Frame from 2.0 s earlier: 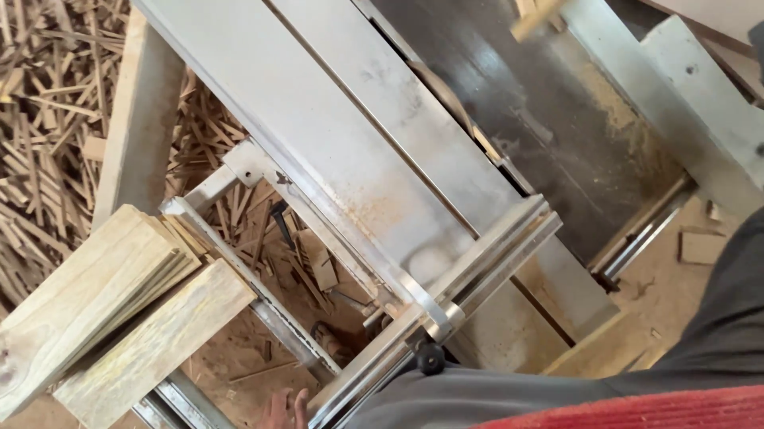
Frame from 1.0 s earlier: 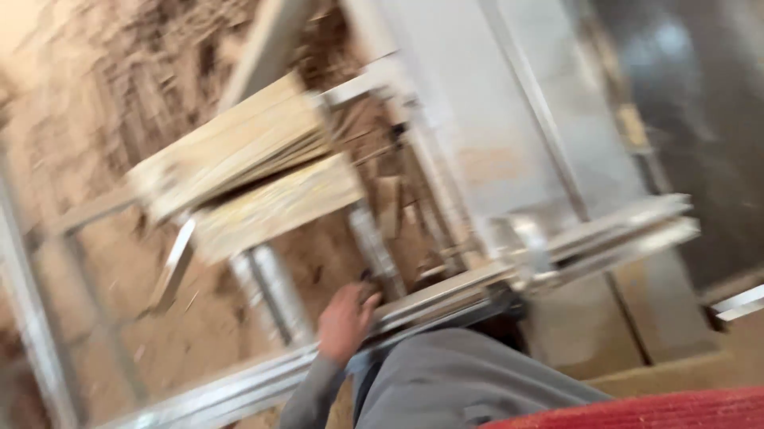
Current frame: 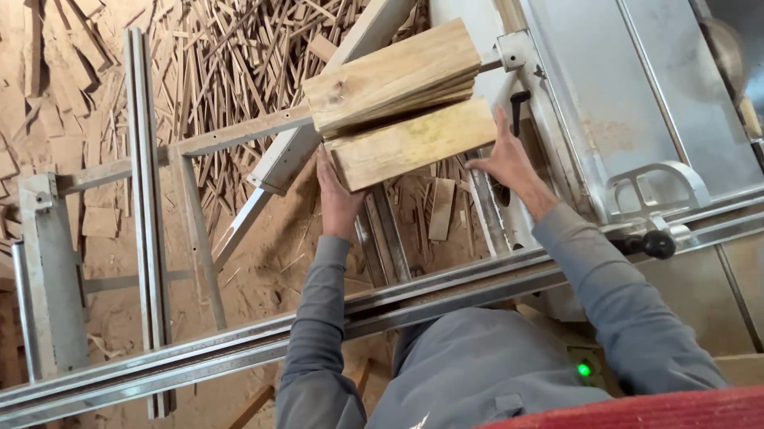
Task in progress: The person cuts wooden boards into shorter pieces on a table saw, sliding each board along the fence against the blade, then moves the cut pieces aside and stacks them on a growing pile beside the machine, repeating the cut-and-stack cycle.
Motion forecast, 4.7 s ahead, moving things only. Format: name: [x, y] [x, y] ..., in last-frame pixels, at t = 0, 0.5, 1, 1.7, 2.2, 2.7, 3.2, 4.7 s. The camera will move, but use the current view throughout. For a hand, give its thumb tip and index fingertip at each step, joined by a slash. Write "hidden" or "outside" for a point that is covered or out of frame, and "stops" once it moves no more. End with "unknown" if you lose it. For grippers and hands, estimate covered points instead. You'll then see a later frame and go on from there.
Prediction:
narrow wooden boards: [743, 375] [743, 375] [743, 375] [743, 375] [743, 375] [743, 375] [723, 364] [673, 348]
stack of pale cut boards: [412, 145] [412, 133] [429, 121] stops
left hand: [373, 182]/[317, 141] [325, 198]/[278, 168] [115, 340]/[117, 323] [490, 296]/[516, 281] [580, 351]/[611, 346] [647, 414]/[702, 382] [648, 397]/[722, 387] [658, 378]/[677, 365]
right hand: [459, 163]/[498, 92] [464, 157]/[490, 98] [548, 252]/[558, 228] [620, 415]/outside outside outside outside outside

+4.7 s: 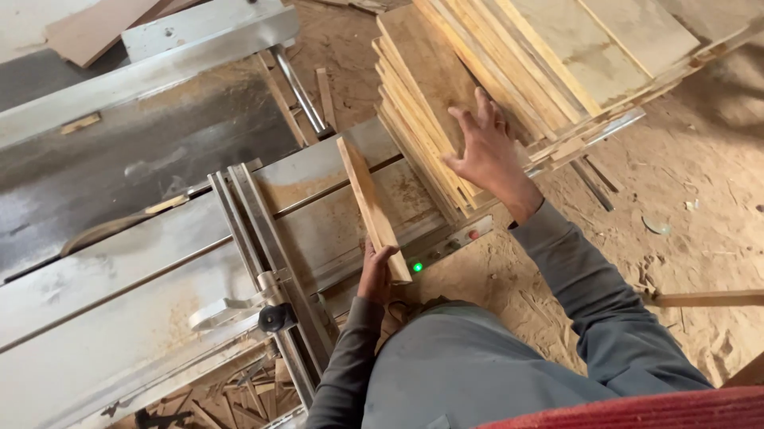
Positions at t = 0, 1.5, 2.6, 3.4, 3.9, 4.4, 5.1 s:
narrow wooden boards: [374, 210] [222, 149] [112, 205] [225, 228] [225, 232] [220, 238] [244, 215]
metal flip stop: [222, 313] [222, 313] [222, 313] [222, 313] [222, 313] [222, 313] [234, 291]
small wooden offcut: [166, 204] [166, 204] [169, 109] hidden hidden hidden hidden
left hand: [393, 251]/[381, 226] [226, 228]/[195, 215] [132, 280]/[119, 272] [236, 280]/[213, 269] [237, 298]/[214, 284] [225, 322]/[215, 300] [215, 315]/[198, 302]
right hand: [444, 162]/[458, 113] [239, 137]/[229, 129] [166, 122]/[177, 109] [210, 185]/[204, 173] [228, 201]/[216, 176] [229, 204]/[203, 169] [223, 196]/[203, 165]

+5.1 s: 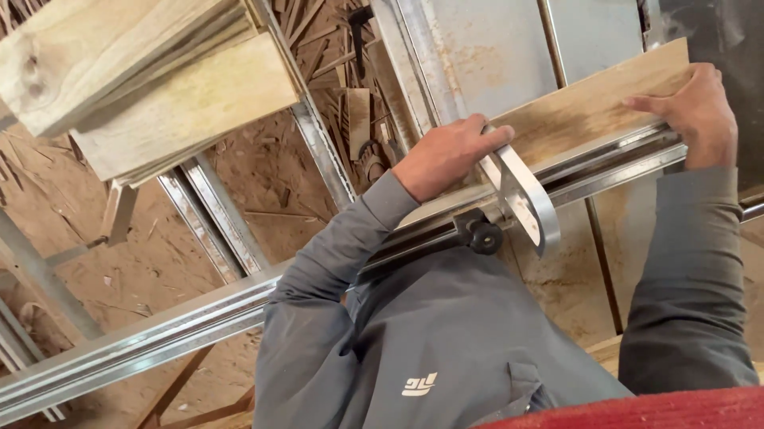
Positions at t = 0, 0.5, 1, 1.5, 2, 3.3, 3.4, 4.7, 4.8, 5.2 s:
narrow wooden boards: [579, 117] [578, 114] [567, 113] [576, 117] [577, 112] [575, 115] [576, 114] [607, 102] [596, 106] [563, 114]
metal flip stop: [521, 197] [508, 182] stops
sliding saw table with crosscut fence: [525, 48] [525, 48] [525, 48] [525, 48] [538, 5] [552, 11] [553, 9] [616, 17] stops
left hand: [484, 150]/[508, 132] [456, 152]/[494, 112] [449, 128]/[490, 114] [545, 103]/[533, 91] [539, 104]/[529, 90] [539, 100]/[529, 89] [540, 101]/[531, 90] [566, 86]/[580, 63] [541, 108]/[566, 77] [497, 123]/[532, 89]
right hand: [623, 104]/[684, 73] [619, 102]/[647, 80] [620, 101]/[683, 60] [537, 153]/[540, 154] [534, 152]/[541, 160] [532, 159]/[540, 172] [532, 159]/[540, 172] [595, 141]/[628, 92] [589, 156]/[631, 97] [642, 92]/[670, 77]

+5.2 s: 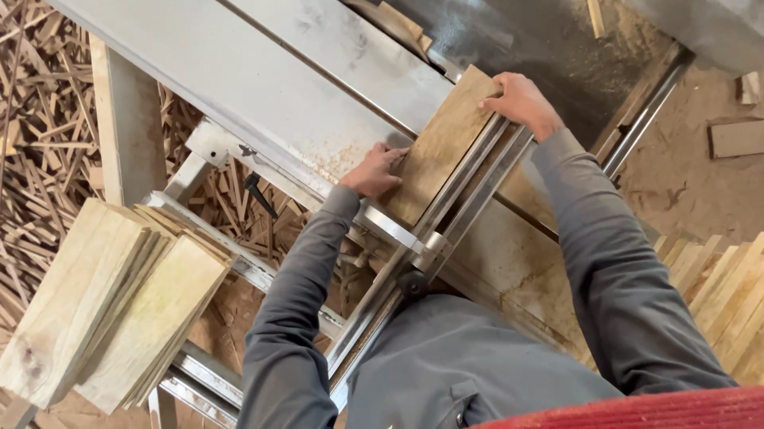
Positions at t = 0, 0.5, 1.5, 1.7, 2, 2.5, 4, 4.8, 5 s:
narrow wooden boards: [439, 149] [436, 155] [438, 141] [439, 142] [443, 145] [445, 148] [439, 136] [136, 368] [141, 340]
left hand: [398, 184]/[407, 147] [410, 171]/[400, 160] [412, 164]/[408, 156] [412, 167]/[406, 158] [407, 171]/[404, 158] [405, 168]/[400, 153] [433, 155]/[424, 128] [194, 314]/[183, 312] [184, 295]/[204, 281]
right hand: [478, 104]/[491, 83] [480, 117]/[491, 98] [421, 174]/[423, 162] [419, 176]/[421, 163] [420, 178]/[424, 166] [419, 179]/[425, 169] [430, 160]/[433, 151] [485, 177]/[486, 169] [463, 242]/[461, 242]

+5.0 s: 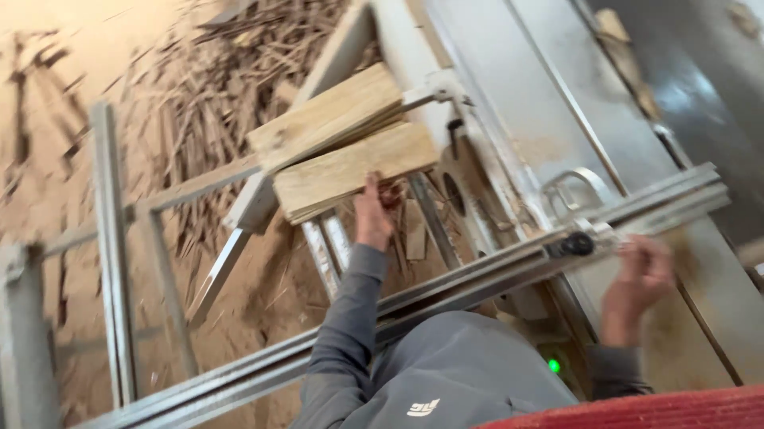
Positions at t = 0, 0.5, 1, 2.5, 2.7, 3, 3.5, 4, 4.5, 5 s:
narrow wooden boards: [356, 170] [376, 160] stops
bunch of brown wooden boards: hidden outside outside outside [738, 352] outside outside [648, 167] [625, 183] [625, 188]
left hand: [372, 172]/[383, 174] [358, 170]/[374, 180] [425, 244]/[434, 262] [522, 253]/[516, 257] [587, 289]/[581, 287] [690, 327]/[679, 296] [718, 180]/outside [620, 174]/[631, 149] [592, 194]/[602, 166] [589, 191]/[599, 170]
right hand: [633, 246]/[630, 246] outside outside outside [696, 403]/[697, 391] [676, 367]/[696, 355] [631, 282]/[661, 261] [688, 240]/[691, 234] [697, 154]/[723, 139] [672, 165]/[692, 159]

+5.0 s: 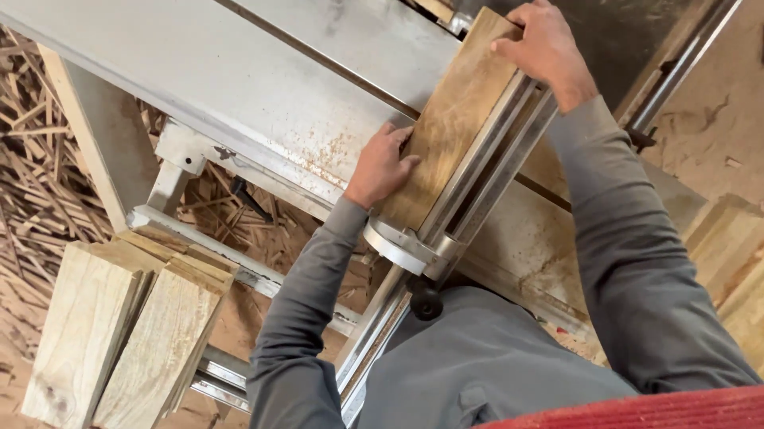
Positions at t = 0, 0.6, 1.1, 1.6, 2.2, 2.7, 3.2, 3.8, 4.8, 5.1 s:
bunch of brown wooden boards: [454, 125] [452, 129] [452, 133] [448, 136] [450, 132] [450, 129] [444, 136] [446, 134] [449, 134] [443, 137]
metal flip stop: [398, 247] [398, 247] [408, 258] [413, 257] stops
sliding saw table with crosscut fence: [346, 101] [346, 101] [346, 101] [346, 101] [346, 101] [346, 101] [335, 102] [342, 96] [343, 95] [329, 93]
left hand: [418, 162]/[414, 126] [373, 219]/[380, 191] [365, 235]/[372, 210] [368, 231]/[373, 209] [393, 171]/[391, 160] [418, 156]/[405, 144] [431, 143]/[411, 131] [430, 140]/[411, 127] [428, 134]/[410, 122] [427, 134]/[408, 112]
right hand: [491, 48]/[510, 21] [486, 81]/[517, 45] [488, 82]/[515, 39] [484, 85]/[510, 35] [489, 82]/[513, 26] [482, 93]/[505, 39] [432, 204]/[436, 205] [433, 204]/[437, 207] stops

